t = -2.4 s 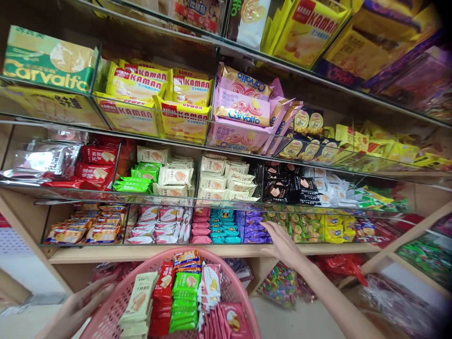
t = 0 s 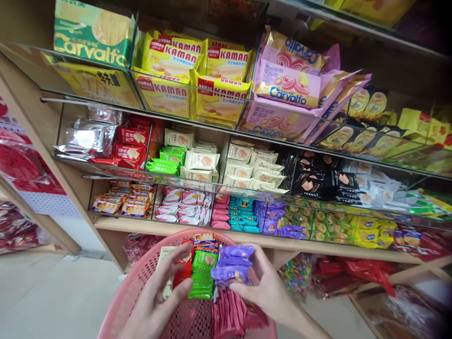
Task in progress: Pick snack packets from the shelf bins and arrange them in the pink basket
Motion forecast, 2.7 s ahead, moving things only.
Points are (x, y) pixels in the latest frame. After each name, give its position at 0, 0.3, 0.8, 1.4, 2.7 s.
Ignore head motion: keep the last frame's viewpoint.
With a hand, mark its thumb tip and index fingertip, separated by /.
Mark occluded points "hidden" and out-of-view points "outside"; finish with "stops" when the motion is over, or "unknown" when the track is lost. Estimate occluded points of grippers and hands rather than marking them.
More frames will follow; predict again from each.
bunch of purple snack packets: (232, 265) (202, 277) (192, 280) (185, 291) (180, 283)
right hand: (234, 283)/(237, 248) (211, 286)/(211, 259) (190, 295)/(201, 263) (206, 284)/(204, 271) (208, 287)/(208, 276)

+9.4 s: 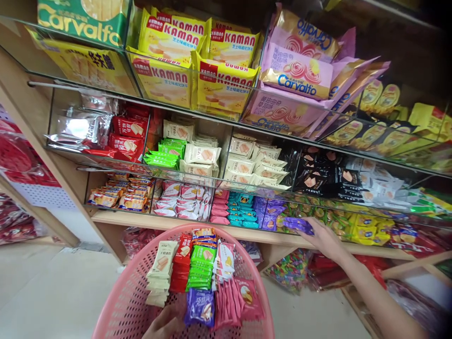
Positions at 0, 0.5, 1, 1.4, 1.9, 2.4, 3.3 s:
bunch of purple snack packets: (298, 225) (244, 256) (204, 274) (190, 268) (188, 298) (202, 311) (206, 303)
right hand: (299, 230)/(298, 222) (249, 257)/(247, 248) (204, 278)/(208, 260) (220, 271)/(202, 266) (206, 293)/(190, 292) (205, 315)/(199, 324) (205, 307)/(202, 318)

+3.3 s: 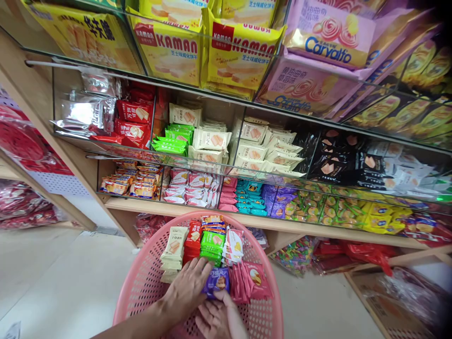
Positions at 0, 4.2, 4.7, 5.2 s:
bunch of purple snack packets: (284, 200) (285, 202) (300, 209) (248, 242)
right hand: (216, 286)/(213, 295) (288, 206)/(285, 193) (294, 213)/(305, 200) (259, 236)/(252, 230)

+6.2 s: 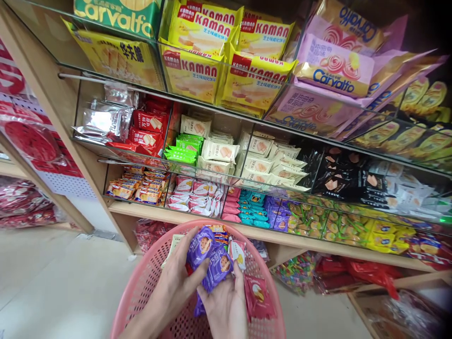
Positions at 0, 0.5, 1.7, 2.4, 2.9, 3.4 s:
bunch of purple snack packets: (210, 257) (219, 265) (210, 262) (216, 298) (228, 292) (231, 291)
left hand: (203, 258)/(198, 229) (214, 277)/(220, 246) (206, 273)/(210, 236) (200, 320)/(218, 274) (211, 302)/(238, 274) (222, 290)/(241, 271)
right hand: (237, 262)/(222, 249) (217, 279)/(213, 267) (235, 269)/(223, 263) (227, 308)/(223, 301) unknown

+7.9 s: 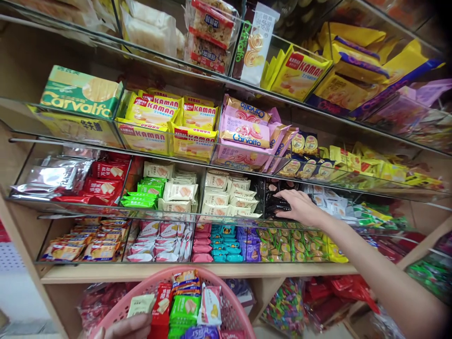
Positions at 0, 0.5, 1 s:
bunch of black snack packets: (280, 204) (283, 202) (222, 273)
right hand: (276, 210)/(274, 199) (283, 207)/(283, 193) (228, 266)/(223, 258)

